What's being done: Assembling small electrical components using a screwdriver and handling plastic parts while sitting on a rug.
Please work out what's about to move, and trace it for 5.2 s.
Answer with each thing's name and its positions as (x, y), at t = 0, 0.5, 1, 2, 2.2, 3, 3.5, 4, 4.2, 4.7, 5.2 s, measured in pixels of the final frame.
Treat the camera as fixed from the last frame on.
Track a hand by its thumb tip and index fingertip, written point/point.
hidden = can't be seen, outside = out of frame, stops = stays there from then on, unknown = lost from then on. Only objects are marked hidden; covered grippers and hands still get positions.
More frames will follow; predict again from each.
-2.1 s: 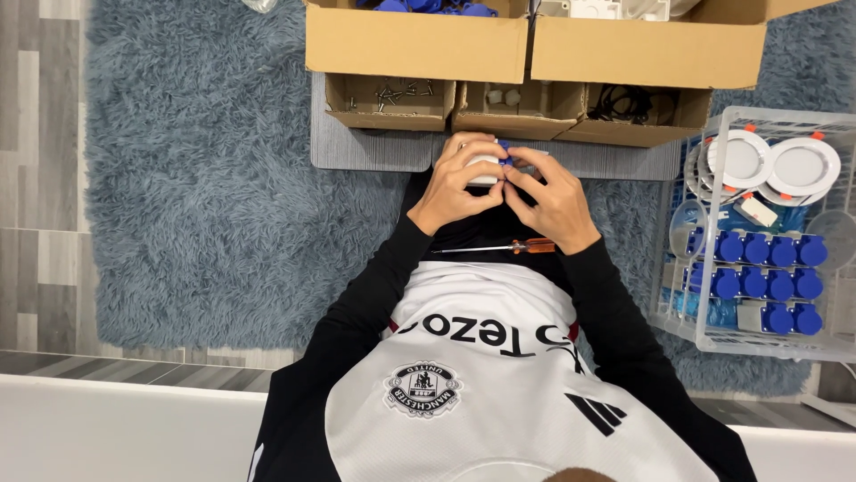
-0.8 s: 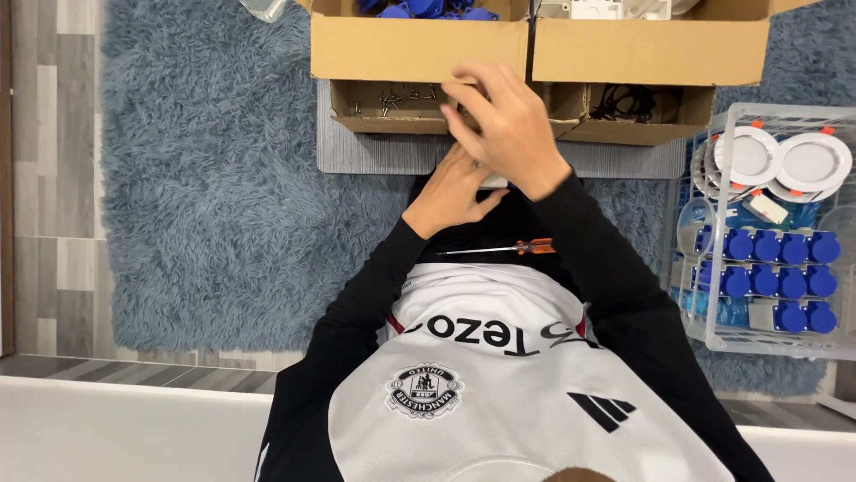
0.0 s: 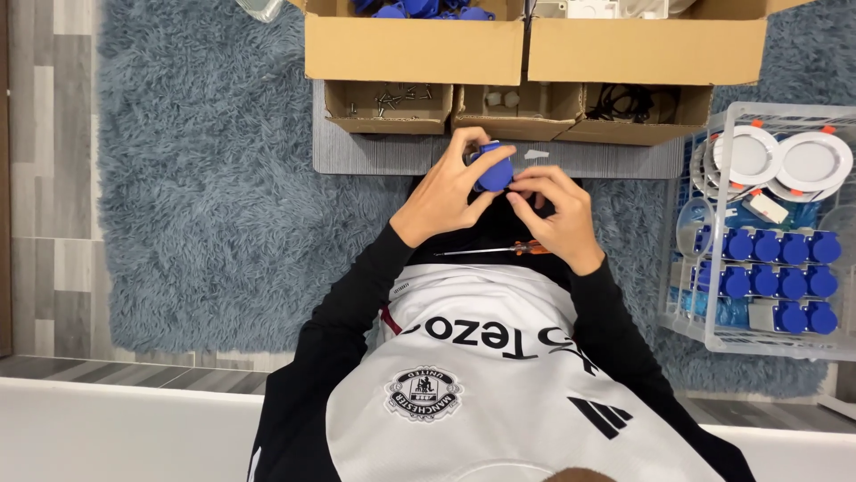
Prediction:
blue socket with flip lid and black core: (494, 167) (488, 161) (492, 191) (468, 191) (465, 196) (478, 202) (462, 191) (436, 186) (441, 187) (451, 199) (446, 200)
orange-handled screwdriver: (515, 249) (515, 249) (515, 249) (515, 249) (515, 249) (515, 249) (515, 250) (561, 240) (572, 231) (558, 232) (558, 228)
thin black rubber gasket: hidden hidden (515, 190) (566, 176) (675, 130) hidden hidden hidden hidden hidden hidden
left hand: (497, 190)/(510, 151) (500, 184)/(501, 142) (511, 215)/(505, 180) (491, 209)/(474, 184) (480, 219)/(465, 186) (491, 223)/(480, 185) (447, 191)/(468, 167) (444, 192)/(442, 162) (451, 193)/(448, 173) (480, 215)/(469, 188) (477, 205)/(467, 200)
right hand: (511, 191)/(511, 186) (498, 179)/(512, 159) (522, 178)/(526, 158) (591, 159)/(581, 161) (688, 117)/(682, 108) (603, 195)/(605, 191) (533, 258)/(532, 244) (580, 260)/(582, 241) (593, 254)/(605, 229) (586, 248)/(598, 226) (582, 240)/(590, 222)

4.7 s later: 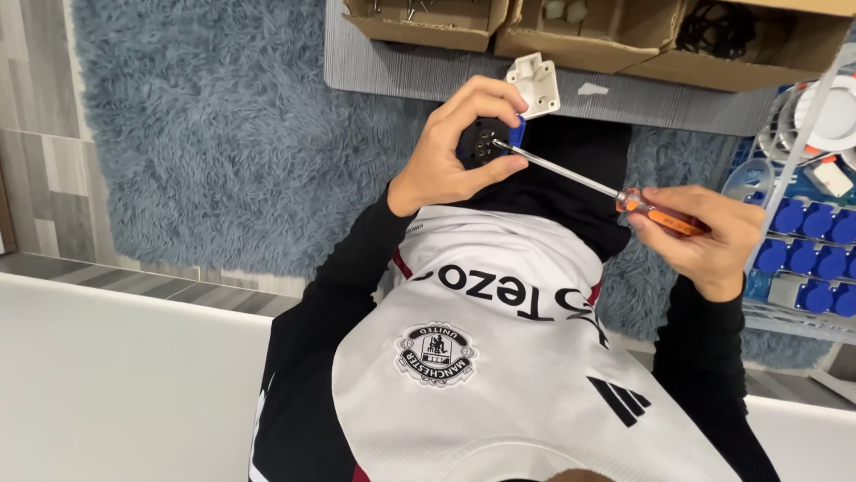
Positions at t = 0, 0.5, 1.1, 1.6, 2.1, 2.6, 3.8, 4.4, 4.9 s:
orange-handled screwdriver: (613, 194) (620, 191) (602, 196) (591, 199) (592, 201) (587, 200) (589, 204) (582, 205) (564, 213)
left hand: (524, 165)/(518, 130) (522, 152)/(512, 144) (524, 135)/(505, 140) (523, 131)/(502, 139) (525, 135)/(504, 143) (524, 134)/(501, 143) (523, 128)/(506, 131) (528, 130)/(503, 137) (530, 136)/(500, 142)
right hand: (634, 213)/(655, 190) (631, 204)/(647, 184) (597, 205)/(608, 187) (586, 211)/(595, 192) (588, 211)/(597, 195) (583, 211)/(594, 195) (585, 215)/(591, 199) (576, 212)/(578, 202) (577, 211)/(562, 225)

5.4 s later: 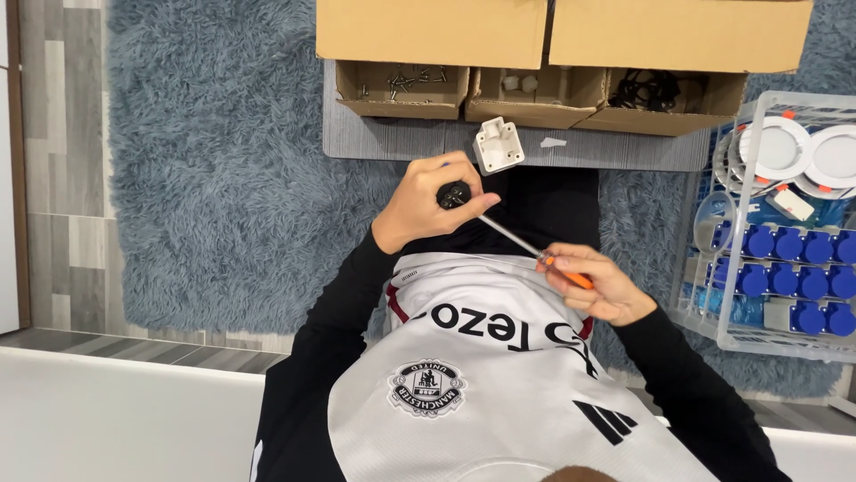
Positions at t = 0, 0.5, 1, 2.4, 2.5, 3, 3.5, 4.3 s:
left hand: (494, 193)/(471, 200) (489, 181)/(471, 192) (490, 182)/(470, 194) (483, 178)/(469, 187) (483, 178)/(470, 187) (487, 181)/(468, 188) (490, 173)/(469, 177) (497, 183)/(469, 185)
right hand: (557, 260)/(545, 261) (553, 256)/(550, 239) (553, 258)/(553, 239) (546, 265)/(541, 247) stops

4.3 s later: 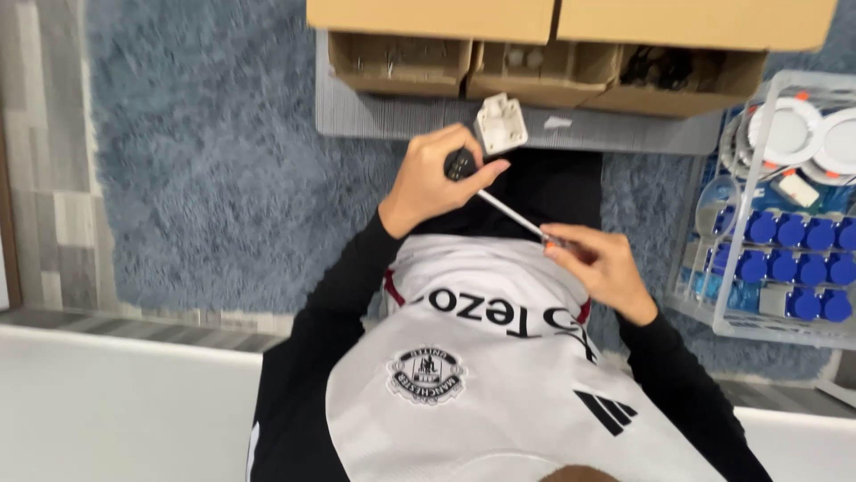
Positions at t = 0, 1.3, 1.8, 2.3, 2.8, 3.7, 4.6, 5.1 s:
blue socket with flip lid and black core: (460, 165) (451, 158) (448, 162) (445, 163) (422, 148) (501, 203) (509, 221) (512, 227)
orange-handled screwdriver: (540, 234) (524, 231) (524, 221) (526, 217) (519, 223) hidden (509, 188) (509, 188)
left hand: (504, 164)/(474, 166) (492, 153)/(465, 164) (486, 150)/(461, 171) (481, 151)/(459, 170) (450, 133)/(445, 146) (499, 181)/(522, 184) (494, 184)/(525, 208) (501, 195)/(518, 224)
right hand: (550, 253)/(546, 233) (536, 245)/(523, 226) (538, 238)/(527, 218) (542, 231)/(530, 216) (532, 238)/(521, 220) (488, 234)/(524, 179) (518, 246)/(522, 199) (566, 211)/(538, 219)

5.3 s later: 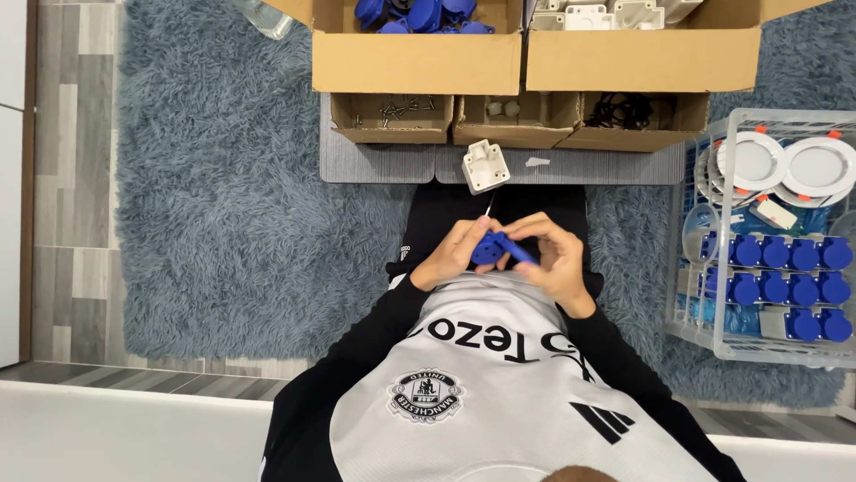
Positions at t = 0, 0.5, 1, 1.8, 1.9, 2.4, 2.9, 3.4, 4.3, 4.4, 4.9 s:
blue socket with flip lid and black core: (494, 249) (492, 246) (488, 247) (496, 239) (496, 233) (498, 231) (501, 229) (498, 230) (497, 228) (499, 231) (506, 233)
left hand: (484, 216)/(505, 246) (482, 217)/(506, 233) (473, 209)/(495, 246) (494, 234)/(512, 216) (499, 243)/(507, 212) (507, 262)/(506, 202) (503, 248)/(503, 204) (498, 244)/(494, 197) (500, 245)/(501, 201) (497, 237)/(503, 205) (507, 257)/(504, 202)
right hand: (513, 267)/(512, 237) (475, 260)/(497, 226) (520, 254)/(513, 234) (481, 261)/(510, 219) (486, 261)/(511, 215) (514, 243)/(519, 213) (529, 247)/(514, 221) (513, 241)/(514, 221) (507, 243)/(511, 219) (506, 247)/(507, 225) (510, 243)/(515, 211)

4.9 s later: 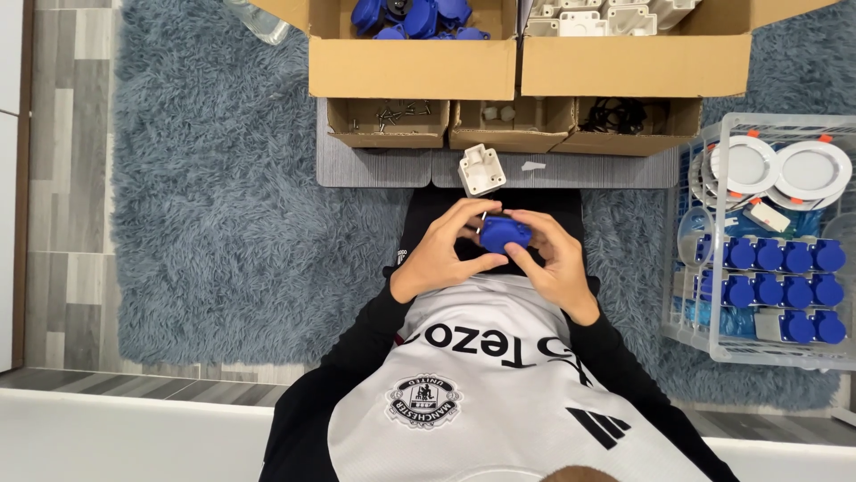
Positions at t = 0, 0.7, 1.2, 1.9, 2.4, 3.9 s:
blue socket with flip lid and black core: (503, 234) (500, 233) (503, 230) (497, 234) (496, 234) (497, 256)
left hand: (505, 258)/(501, 204) (501, 252)/(507, 218) (499, 247)/(501, 211) (497, 243)/(504, 209) (504, 252)/(499, 223) (483, 228)/(503, 235)
right hand: (507, 244)/(512, 212) (513, 245)/(513, 213) (505, 250)/(508, 229) (502, 248)/(506, 230) (511, 251)/(512, 213) (479, 279)/(496, 231)

